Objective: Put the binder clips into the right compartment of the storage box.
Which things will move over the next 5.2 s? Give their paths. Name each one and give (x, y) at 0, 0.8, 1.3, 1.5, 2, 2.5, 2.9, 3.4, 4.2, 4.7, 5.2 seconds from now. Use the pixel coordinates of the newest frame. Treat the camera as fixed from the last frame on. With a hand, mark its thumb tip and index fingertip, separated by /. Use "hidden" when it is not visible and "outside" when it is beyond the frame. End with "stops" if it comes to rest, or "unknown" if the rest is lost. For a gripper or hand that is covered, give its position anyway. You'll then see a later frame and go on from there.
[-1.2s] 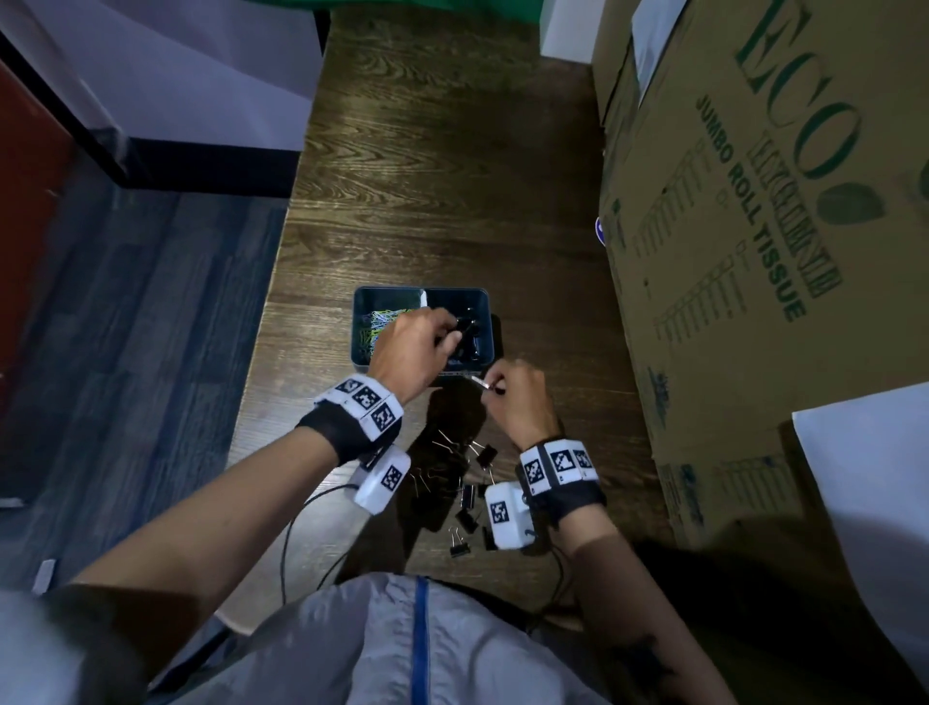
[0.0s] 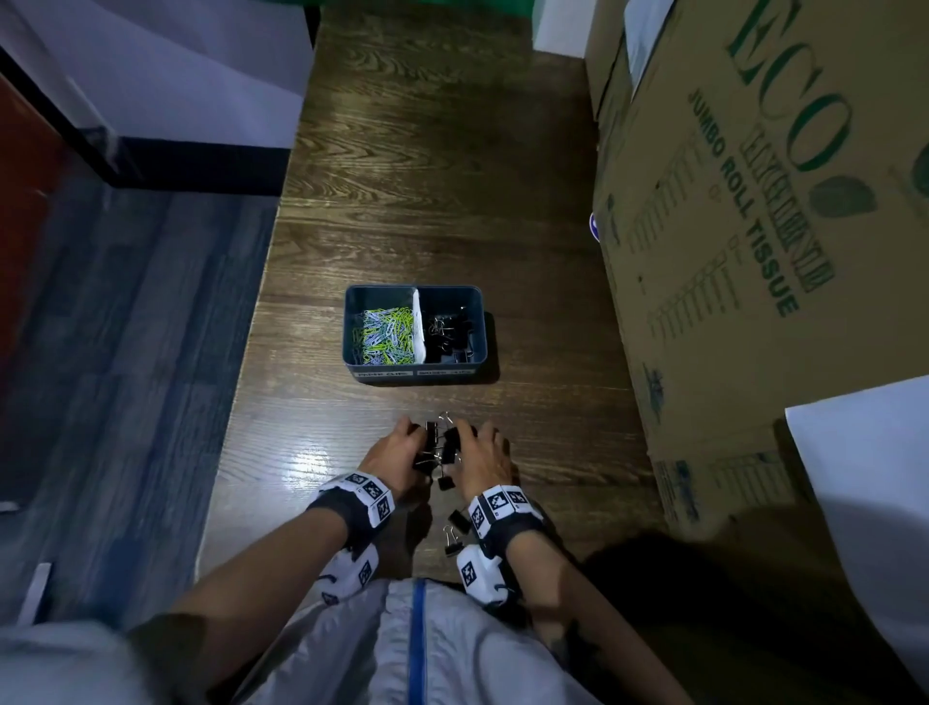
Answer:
black binder clip: (428, 436) (459, 322) hidden hidden hidden hidden hidden hidden hidden hidden hidden
black binder clip: (453, 547) (453, 547) (453, 547) (453, 547) (464, 527) stops
black binder clip: hidden (470, 475) (470, 475) (470, 475) (461, 473) (460, 456) (461, 455) (461, 455) (465, 471) (461, 472) hidden
black binder clip: hidden hidden (445, 439) (445, 439) (440, 447) (436, 426) (442, 429) (431, 430) (423, 459) stops
black binder clip: hidden hidden hidden hidden (420, 433) (421, 440) hidden hidden (396, 500) (413, 465) (432, 378)
left hand: (426, 478)/(424, 439) (454, 331)/(453, 312) (426, 489)/(435, 406) (434, 509)/(446, 414) (423, 502)/(438, 432) (405, 452)/(409, 432) (422, 456)/(440, 416) (422, 454)/(422, 427) (398, 494)/(370, 420) (400, 484)/(409, 456) (437, 397)/(439, 372)
right hand: (455, 470)/(456, 424) (468, 407)/(473, 390) (476, 490)/(497, 427) (481, 560)/(509, 473) (451, 508)/(463, 441) (462, 465)/(464, 455) (471, 426)/(466, 424) (463, 412)/(461, 400) (476, 483)/(461, 446) (465, 483)/(451, 467) (455, 355)/(471, 322)

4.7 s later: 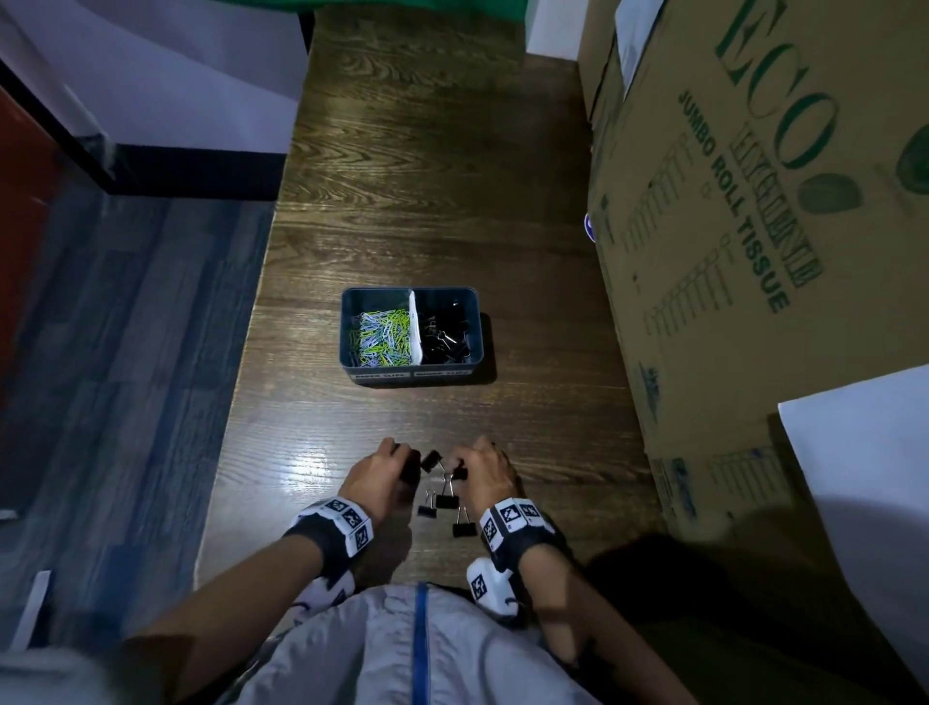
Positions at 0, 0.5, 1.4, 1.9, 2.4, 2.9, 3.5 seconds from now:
black binder clip: (463, 529) (463, 529) (470, 488) (473, 466) (479, 323) hidden hidden
black binder clip: (427, 510) (427, 510) (427, 510) (427, 510) (427, 510) (417, 497) (406, 481)
black binder clip: (447, 500) (447, 500) (447, 500) (447, 500) (447, 500) (449, 482) (450, 471)
black binder clip: (431, 461) (429, 458) (425, 454) (422, 424) hidden hidden hidden
black binder clip: (411, 467) (428, 379) hidden hidden hidden hidden hidden
left hand: (399, 486)/(408, 458) (434, 398)/(435, 373) (401, 496)/(421, 450) (426, 436)/(427, 418) (423, 391)/(426, 382) (414, 532)/(437, 492) (404, 511)/(400, 499)
right hand: (463, 484)/(449, 468) (451, 355)/(467, 322) (451, 498)/(442, 445) (464, 473)/(460, 466) (475, 331)/(477, 308) (459, 491)/(422, 449) (453, 484)/(445, 463)

